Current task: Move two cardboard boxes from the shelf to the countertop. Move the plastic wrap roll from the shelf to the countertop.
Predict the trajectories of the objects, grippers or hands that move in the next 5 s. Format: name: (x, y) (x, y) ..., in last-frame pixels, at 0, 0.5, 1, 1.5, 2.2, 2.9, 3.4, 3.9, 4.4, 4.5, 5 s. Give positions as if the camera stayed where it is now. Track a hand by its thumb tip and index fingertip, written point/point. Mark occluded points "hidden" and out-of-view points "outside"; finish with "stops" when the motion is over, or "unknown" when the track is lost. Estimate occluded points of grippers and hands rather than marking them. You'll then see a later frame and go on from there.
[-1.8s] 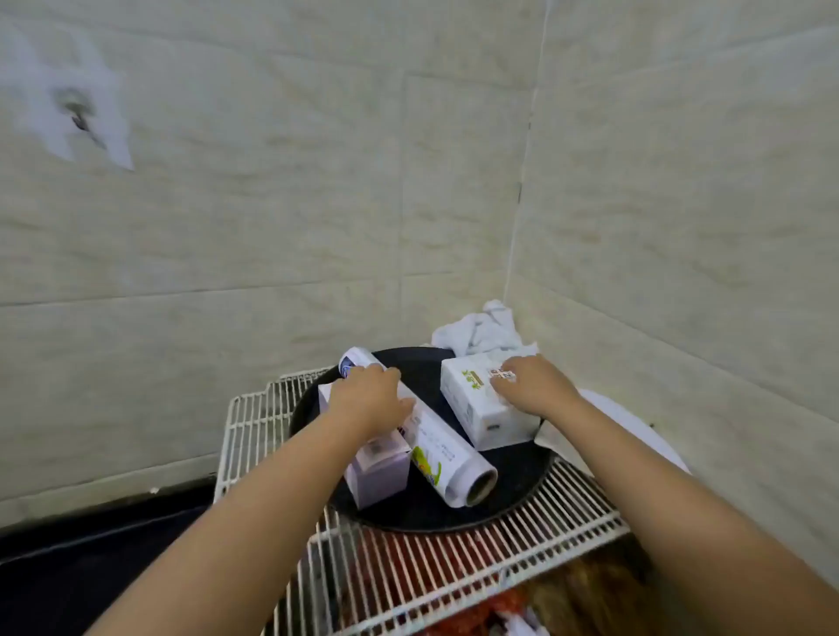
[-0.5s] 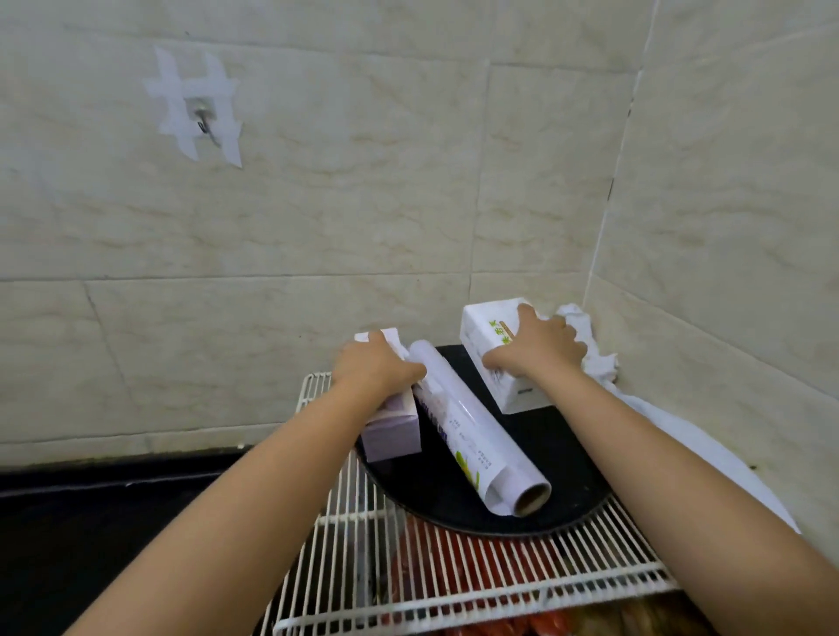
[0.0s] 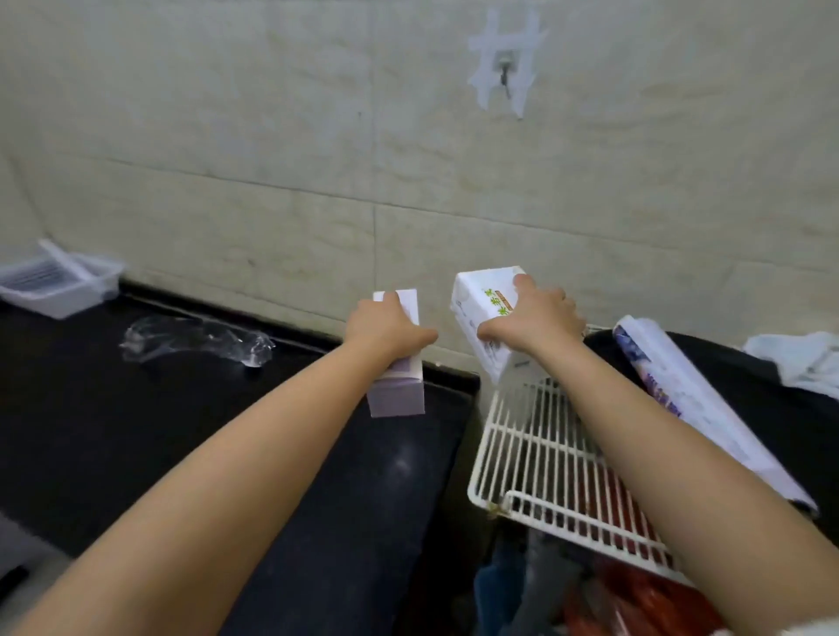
lilac cardboard box: (396, 357) (172, 392) (236, 377) (267, 377) (234, 372) hidden hidden hidden (234, 372) stops
white boxy tissue pack: (498, 323) (298, 375) (327, 388) (341, 397) (299, 393) stops
thick plastic wrap roll: (708, 412) (708, 412) (708, 412) (708, 412) (708, 412) (708, 412) (679, 401) (696, 417) (571, 325) (477, 325) (173, 457)
printed paper sleeve: (700, 412) (700, 412) (700, 412) (700, 412) (700, 412) (700, 412) (668, 401) (689, 413) (566, 328) (471, 330) (158, 460)
left hand: (428, 329)/(389, 306) (202, 372)/(183, 347) (253, 373)/(247, 351) (279, 378)/(276, 359) (244, 372)/(242, 359) (448, 372)/(451, 357) (614, 405)/(599, 388) (597, 406)/(584, 385) (451, 388)/(431, 369) (384, 398)/(367, 384) (44, 488)/(49, 465)
right hand: (479, 331)/(515, 281) (263, 376)/(315, 340) (299, 382)/(340, 366) (313, 391)/(353, 379) (273, 383)/(311, 374) (528, 395)/(578, 385) (685, 420)/(755, 414) (678, 424)/(703, 431) (563, 353)/(589, 348) (473, 357)/(500, 347) (147, 481)/(201, 459)

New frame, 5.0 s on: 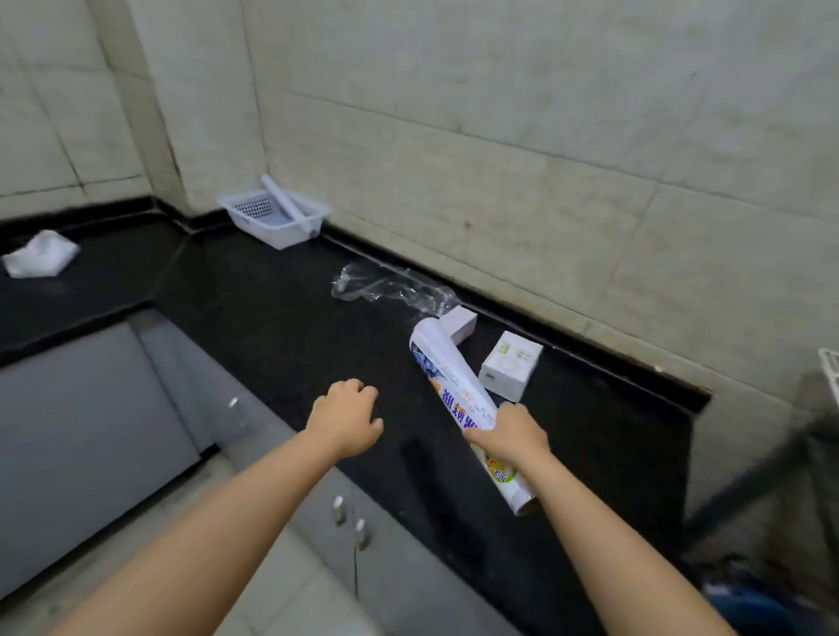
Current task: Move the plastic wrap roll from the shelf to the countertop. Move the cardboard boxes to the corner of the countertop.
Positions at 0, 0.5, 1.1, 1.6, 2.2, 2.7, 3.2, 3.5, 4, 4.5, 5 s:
white boxy tissue pack: (511, 365) (511, 365) (511, 365) (511, 365) (509, 365) (466, 305) (198, 247) (77, 244) (72, 220) (121, 214) (141, 216)
thick plastic wrap roll: (472, 413) (380, 367) (388, 360) stops
printed paper sleeve: (467, 414) (377, 368) (382, 363) (389, 358) stops
left hand: (382, 415)/(372, 394) (345, 364)/(344, 351) (372, 354)/(394, 332) (388, 347)/(404, 337) (450, 342)/(460, 325) (415, 310)/(421, 292) (138, 257)/(139, 241) (4, 256)/(0, 248) outside (41, 236)/(39, 234) (44, 239)/(41, 251)
right hand: (461, 431)/(490, 421) (381, 383)/(404, 374) (388, 384)/(410, 374) (467, 356)/(487, 360) (481, 360)/(527, 360) (444, 308)/(487, 294) (175, 257)/(215, 232) (56, 254)/(94, 229) (56, 226)/(85, 208) (113, 221)/(131, 206) (134, 224)/(150, 209)

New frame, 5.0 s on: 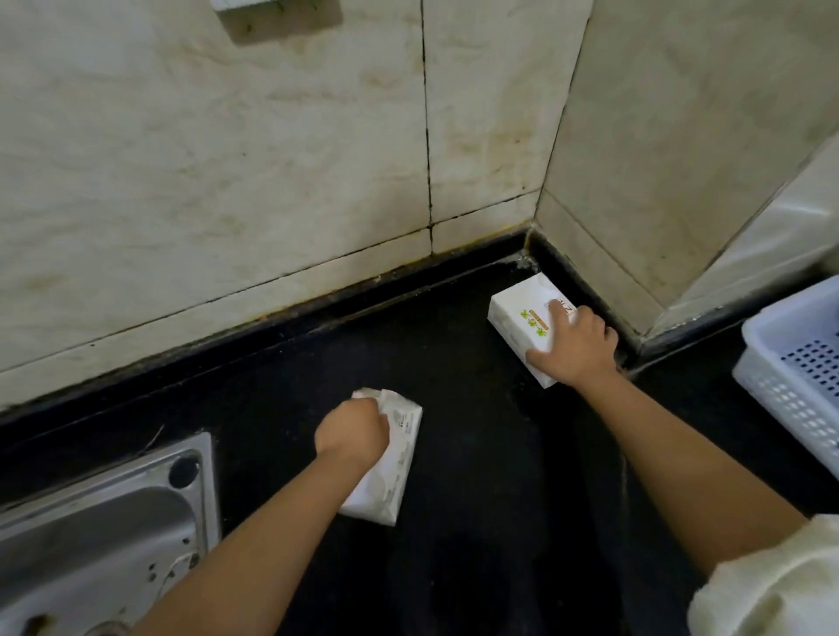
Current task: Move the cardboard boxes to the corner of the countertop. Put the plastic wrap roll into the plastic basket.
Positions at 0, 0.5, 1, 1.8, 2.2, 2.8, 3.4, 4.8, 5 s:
crumpled soft tissue pack: (383, 458) (468, 381) (468, 367) (460, 345) stops
left hand: (377, 407)/(367, 418) (453, 344)/(454, 358) (477, 332)/(466, 337) (627, 548)/(602, 463) unknown
right hand: (524, 353)/(554, 305) (554, 359)/(558, 326) (561, 354)/(557, 324) (747, 577)/(792, 513) unknown

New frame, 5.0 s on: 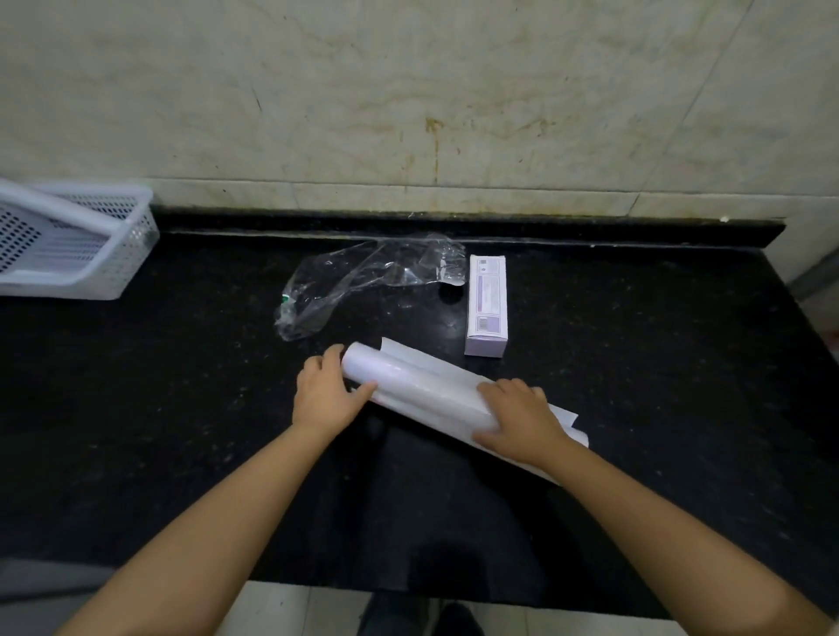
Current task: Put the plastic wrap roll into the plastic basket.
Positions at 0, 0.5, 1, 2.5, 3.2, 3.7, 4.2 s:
thick plastic wrap roll: (459, 405) (385, 387) (84, 422) (53, 171) (0, 172) (22, 194) (35, 200)
thin plastic wrap roll: (55, 208) (55, 208) (55, 208) (77, 213) (46, 228) (47, 224) (53, 230)
left hand: (371, 381)/(342, 346) (293, 345)/(285, 344) outside (37, 208)/(39, 182) outside outside outside
right hand: (471, 430)/(474, 387) (409, 428)/(409, 392) (141, 434)/(127, 389) (79, 202)/(97, 180) (23, 196)/(36, 177) (41, 211)/(54, 198) (57, 215)/(57, 196)

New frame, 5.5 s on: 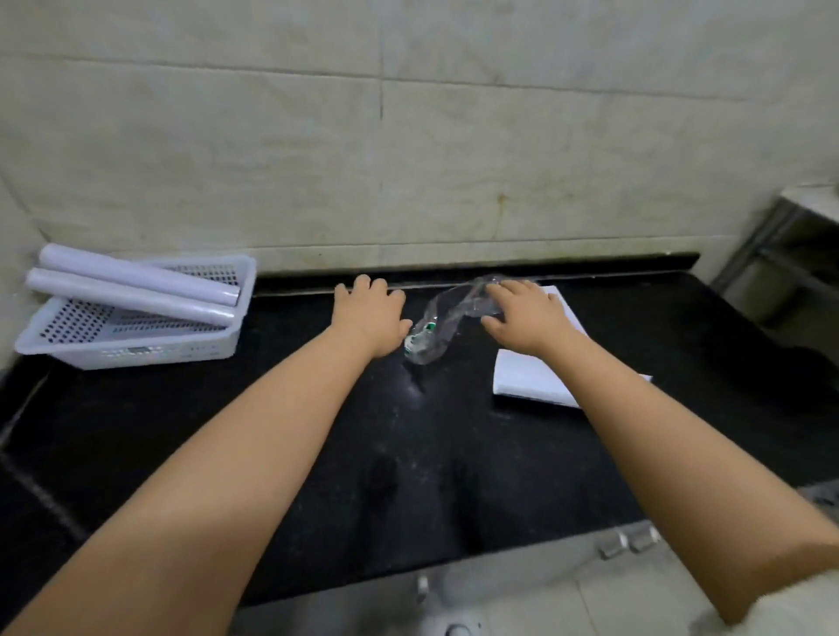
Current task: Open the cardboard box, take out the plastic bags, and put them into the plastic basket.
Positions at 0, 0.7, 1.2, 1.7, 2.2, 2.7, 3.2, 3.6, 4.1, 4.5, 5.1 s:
lilac cardboard box: (561, 309) (561, 309) (566, 308) (540, 316) (381, 397) (251, 444) (264, 451) (256, 452) (247, 453) (226, 456) (229, 446)
left hand: (409, 317)/(393, 292) (546, 330)/(534, 315) (524, 327)/(516, 305) (520, 338)/(503, 289) (361, 436)/(337, 407) (223, 486)/(210, 448) (226, 495)/(225, 448) (245, 482)/(234, 420) (242, 479)/(233, 426) (223, 483)/(211, 435) (231, 476)/(214, 425)
right hand: (482, 315)/(487, 284) (579, 330)/(586, 322) (579, 323)/(587, 308) (578, 319)/(557, 297) (411, 380)/(390, 347) (302, 427)/(301, 408) (290, 434)/(300, 416) (288, 435)/(297, 422) (293, 431)/(295, 418) (304, 417)/(310, 375) (276, 455)/(286, 458)

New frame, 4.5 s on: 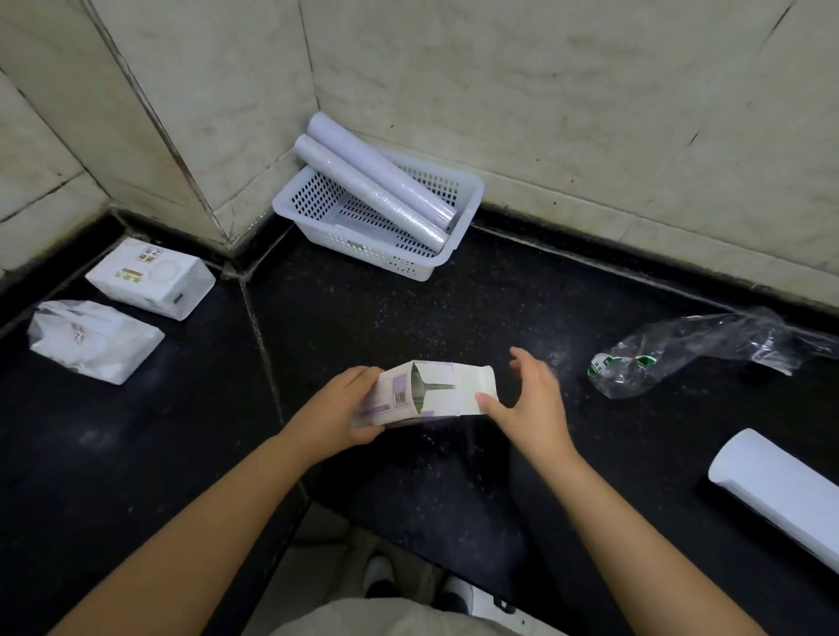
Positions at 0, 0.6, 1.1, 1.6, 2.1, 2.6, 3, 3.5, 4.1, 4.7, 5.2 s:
lilac cardboard box: (396, 396) (403, 392) (396, 398) (390, 395) (397, 398) (397, 403) (427, 389) (412, 401) (412, 401) (412, 401) hidden
bundle of clear zip bags: hidden (448, 388) (444, 394) (440, 386) (441, 390) (445, 397) (536, 362) (477, 337) (417, 326) (391, 317) (416, 232)
left hand: (386, 423)/(390, 368) (395, 419)/(396, 360) (387, 426)/(392, 364) (384, 426)/(391, 367) (388, 424)/(396, 367) (390, 426)/(399, 366) (413, 404)/(416, 351) (457, 352)/(470, 290) (372, 324)/(378, 308) (371, 342)/(380, 328) (371, 232)/(388, 219)
right hand: (481, 400)/(503, 355) (449, 440)/(454, 443) (434, 405)/(446, 352) (433, 395)/(437, 351) (417, 404)/(425, 366) (436, 393)/(443, 393) (577, 357)/(620, 380) (508, 342)/(534, 363) (425, 365)/(425, 281) (438, 336)/(425, 302) (440, 257)/(440, 251)

